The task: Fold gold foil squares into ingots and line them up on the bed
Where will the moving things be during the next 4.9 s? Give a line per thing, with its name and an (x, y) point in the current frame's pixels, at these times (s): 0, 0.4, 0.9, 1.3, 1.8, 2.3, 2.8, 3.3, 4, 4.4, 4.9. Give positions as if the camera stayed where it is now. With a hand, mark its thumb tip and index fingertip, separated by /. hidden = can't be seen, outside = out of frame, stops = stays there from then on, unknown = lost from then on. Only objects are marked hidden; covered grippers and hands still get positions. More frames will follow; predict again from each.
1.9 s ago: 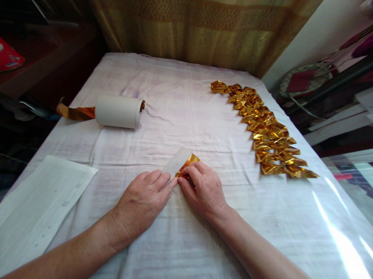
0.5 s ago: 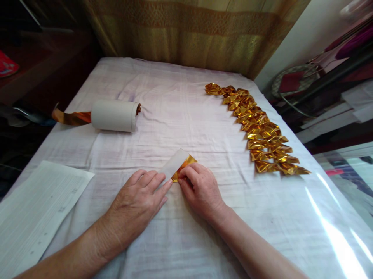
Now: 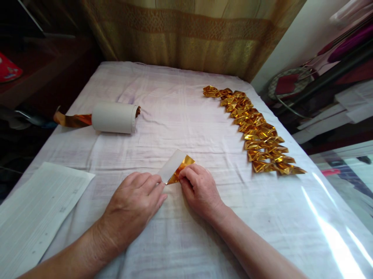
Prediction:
left hand: (165, 193)/(164, 187) (174, 197)/(176, 180) (174, 179)/(173, 176) (163, 172)/(167, 172) (171, 194)/(178, 180) stops
right hand: (183, 177)/(179, 181) (188, 175)/(180, 175) (188, 178)/(177, 172) (187, 173)/(180, 170) (185, 185)/(181, 182) (185, 175)/(185, 177) (183, 173)/(187, 176) (184, 172)/(187, 176) (181, 175)/(186, 174) (187, 172)/(183, 174) (185, 173)/(184, 174)

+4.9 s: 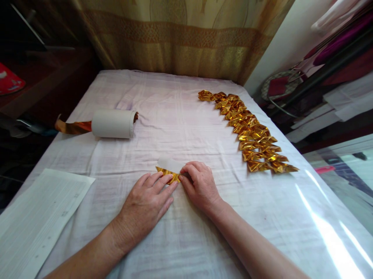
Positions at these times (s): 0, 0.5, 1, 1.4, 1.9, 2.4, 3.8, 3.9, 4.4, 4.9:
gold foil square with white backing: (172, 172) (171, 172) (169, 175) (171, 179) (172, 181) (173, 181) (173, 177) stops
left hand: (171, 195)/(177, 183) (168, 196)/(175, 187) (158, 180)/(163, 172) (164, 186)/(165, 180) (164, 186)/(166, 181) (165, 186)/(166, 184) (163, 181)/(166, 177) (163, 181)/(167, 176) (163, 181)/(168, 174) (152, 180)/(159, 175)
right hand: (182, 176)/(181, 176) (184, 176)/(178, 178) (177, 185)/(176, 179) (177, 190)/(177, 179) (178, 187)/(177, 179) (183, 181)/(179, 182) (183, 174)/(182, 176) (183, 173)/(180, 173) (174, 193)/(176, 169) (181, 193)/(182, 170)

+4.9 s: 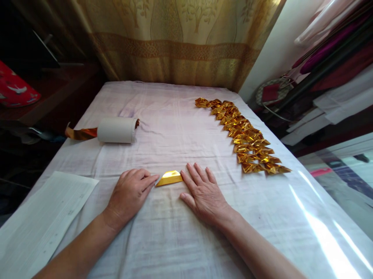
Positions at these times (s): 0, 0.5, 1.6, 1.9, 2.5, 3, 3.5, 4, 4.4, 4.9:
left hand: (152, 181)/(159, 176) (172, 203)/(174, 177) (164, 181)/(165, 176) (164, 181)/(166, 175) (166, 182)/(165, 178) (172, 194)/(180, 189) (166, 187)/(171, 185) (163, 188)/(169, 189) (172, 191)/(169, 192) (172, 192)/(169, 193)
right hand: (179, 194)/(180, 172) (179, 194)/(180, 172) (181, 190)/(180, 173) (185, 186)/(180, 177) (186, 186)/(181, 184) (184, 187)/(183, 191) (195, 182)/(183, 173) (184, 191)/(179, 193) (181, 191)/(177, 189) (178, 185)/(178, 187)

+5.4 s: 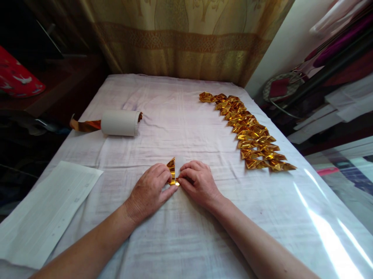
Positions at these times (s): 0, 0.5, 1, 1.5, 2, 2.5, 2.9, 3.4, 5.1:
left hand: (177, 185)/(171, 186) (175, 185)/(170, 186) (175, 184)/(170, 187) (170, 186)/(169, 186) (164, 182)/(177, 172) (162, 177)/(168, 179) (160, 176)/(166, 175) (173, 188)/(176, 182) (171, 188)/(177, 181)
right hand: (179, 178)/(180, 180) (181, 176)/(181, 177) (179, 177)/(181, 176) (192, 160)/(184, 154) (186, 168)/(183, 160) (192, 172)/(181, 164) (182, 178)/(177, 180) (181, 180)/(178, 179) unknown

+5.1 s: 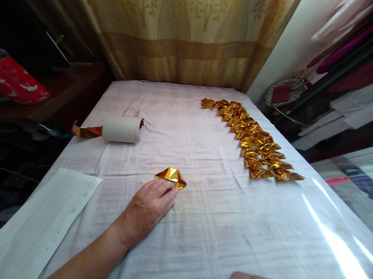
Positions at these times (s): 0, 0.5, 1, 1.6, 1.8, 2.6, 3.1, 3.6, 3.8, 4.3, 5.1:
left hand: (172, 198)/(178, 191) (171, 199)/(180, 192) (171, 199)/(179, 188) (173, 199)/(179, 189) (173, 199)/(179, 190) (169, 205)/(174, 197) (156, 187)/(162, 187) (158, 185)/(161, 179) (159, 194)/(163, 186) (163, 189)/(164, 183) (160, 183)/(160, 182)

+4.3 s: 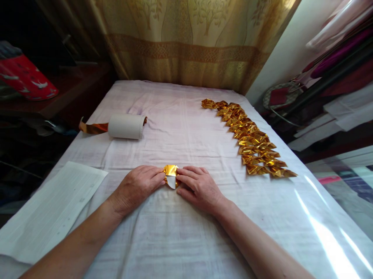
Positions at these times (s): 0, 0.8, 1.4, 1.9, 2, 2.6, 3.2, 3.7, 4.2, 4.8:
left hand: (166, 182)/(167, 177) (162, 176)/(162, 176) (162, 170)/(160, 171) (161, 173)/(168, 168) (161, 172)/(168, 167) (172, 185)/(178, 173) (161, 186)/(168, 173) (161, 181)/(168, 172) (161, 174)/(166, 170) (162, 172)/(162, 168)
right hand: (178, 189)/(173, 178) (182, 177)/(178, 178) (185, 170)/(181, 171) (175, 177)/(171, 164) (170, 183)/(168, 165) (172, 183)/(174, 164) (172, 184)/(175, 163) (171, 189)/(170, 166) (180, 179)/(176, 167) (185, 173)/(183, 175)

